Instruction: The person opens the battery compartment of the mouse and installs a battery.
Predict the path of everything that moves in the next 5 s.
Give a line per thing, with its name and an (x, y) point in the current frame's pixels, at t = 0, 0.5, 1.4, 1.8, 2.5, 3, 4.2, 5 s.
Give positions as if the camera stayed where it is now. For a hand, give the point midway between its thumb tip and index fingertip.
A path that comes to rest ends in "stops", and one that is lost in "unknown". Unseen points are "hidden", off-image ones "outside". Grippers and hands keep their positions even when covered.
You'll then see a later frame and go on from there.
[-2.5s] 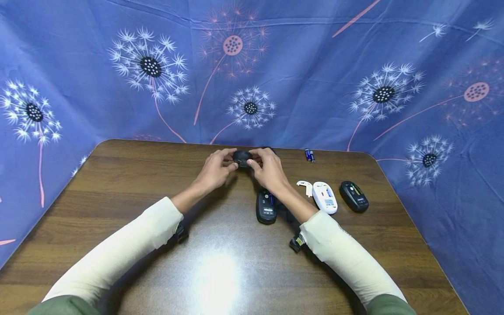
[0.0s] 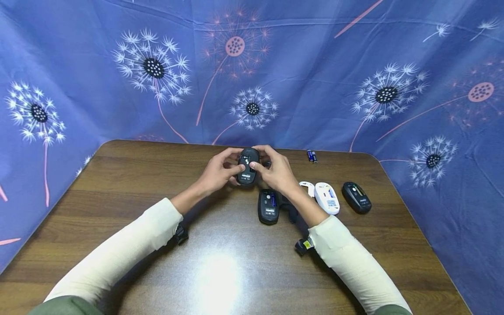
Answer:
black curved battery cover: (250, 152) (255, 148) (275, 154) (283, 165) (284, 178) (286, 179) stops
right hand: (256, 156) (261, 149) (283, 157) (290, 167) (294, 177) (296, 180) (319, 166) (322, 160)

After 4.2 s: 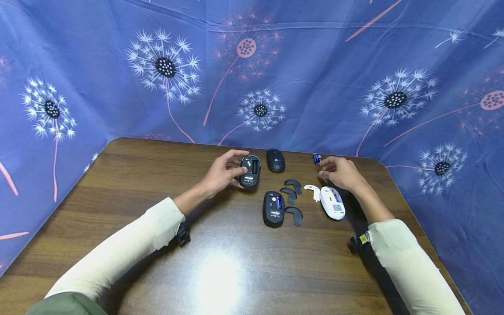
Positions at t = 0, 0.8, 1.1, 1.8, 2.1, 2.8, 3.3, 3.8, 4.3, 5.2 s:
black and white battery: (320, 158) (321, 160) (321, 159) (324, 159) (328, 160) (329, 160) (328, 162) (324, 164) (311, 163) (285, 161)
right hand: (325, 169) (328, 163) (328, 160) (330, 159) (334, 160) (337, 159) (334, 163) (329, 166) (316, 163) (290, 162)

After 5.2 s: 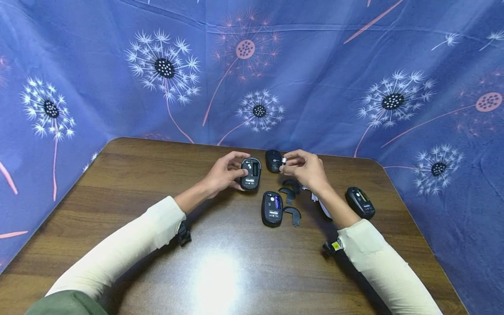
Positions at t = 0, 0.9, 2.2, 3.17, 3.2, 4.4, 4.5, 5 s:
black wireless mouse: (250, 173) (251, 174) (253, 173) (255, 174) (255, 174) (242, 184) (241, 185) (238, 191)
black and white battery: (283, 162) (267, 159) (259, 168) (260, 169) (260, 169) (247, 179) (246, 180) (242, 185)
left hand: (252, 164) (254, 165) (255, 163) (258, 164) (258, 164) (245, 175) (244, 176) (242, 180)
right hand: (288, 162) (271, 158) (263, 160) (262, 163) (262, 163) (252, 174) (252, 175) (249, 180)

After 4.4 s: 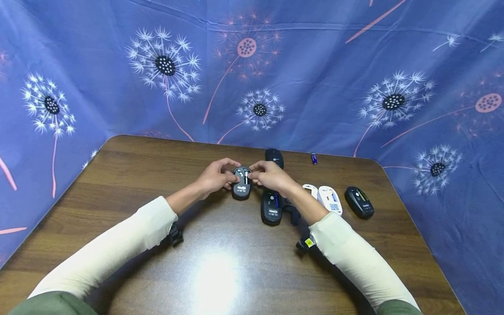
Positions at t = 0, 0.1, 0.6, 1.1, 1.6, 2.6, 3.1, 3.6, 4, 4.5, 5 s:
black wireless mouse: (242, 183) (241, 184) (237, 189) (235, 191) stops
left hand: (245, 173) (244, 175) (241, 178) (240, 180) (240, 181) (239, 180) (247, 161) (266, 152) (272, 153) (270, 156) (272, 152)
right hand: (252, 173) (252, 174) (249, 178) (248, 181) (248, 182) (254, 175) (278, 165) (293, 160) (288, 161) (283, 163) (282, 157)

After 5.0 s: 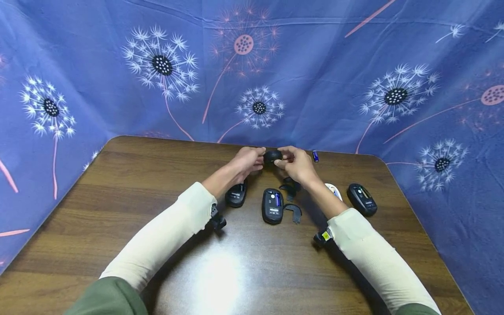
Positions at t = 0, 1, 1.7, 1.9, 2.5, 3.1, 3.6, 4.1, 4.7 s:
black wireless mouse: (272, 157) (264, 164) (262, 165) (262, 165) (258, 163) stops
black curved battery cover: hidden (266, 151) (264, 151) (267, 149) (278, 157) (271, 172) stops
left hand: (271, 151) (270, 154) (267, 156) (266, 156) (263, 154) (261, 156) stops
right hand: (282, 155) (274, 154) (271, 156) (274, 152) (282, 157) (281, 175) (292, 163) (320, 155) (321, 154)

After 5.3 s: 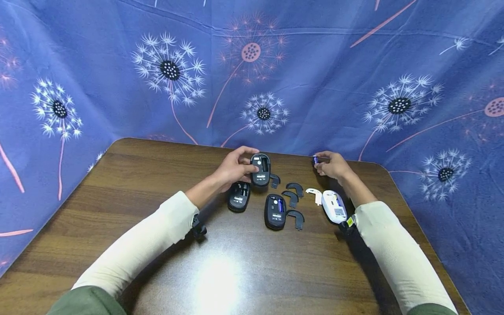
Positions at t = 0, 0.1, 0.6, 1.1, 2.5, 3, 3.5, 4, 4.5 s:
black wireless mouse: (261, 170) (260, 170) (262, 169) (263, 170) (264, 166) (262, 166) (258, 165) (253, 164) (249, 167)
blue battery: (316, 161) (316, 159) (309, 157) (285, 157) (269, 163) (268, 163) (262, 161) (257, 160) (254, 162)
left hand: (263, 161) (263, 161) (265, 161) (268, 159) (268, 155) (266, 155) (261, 154) (254, 155) (252, 159)
right hand: (324, 161) (324, 160) (315, 155) (290, 154) (274, 155) (272, 157) (268, 157) (263, 157) (260, 160)

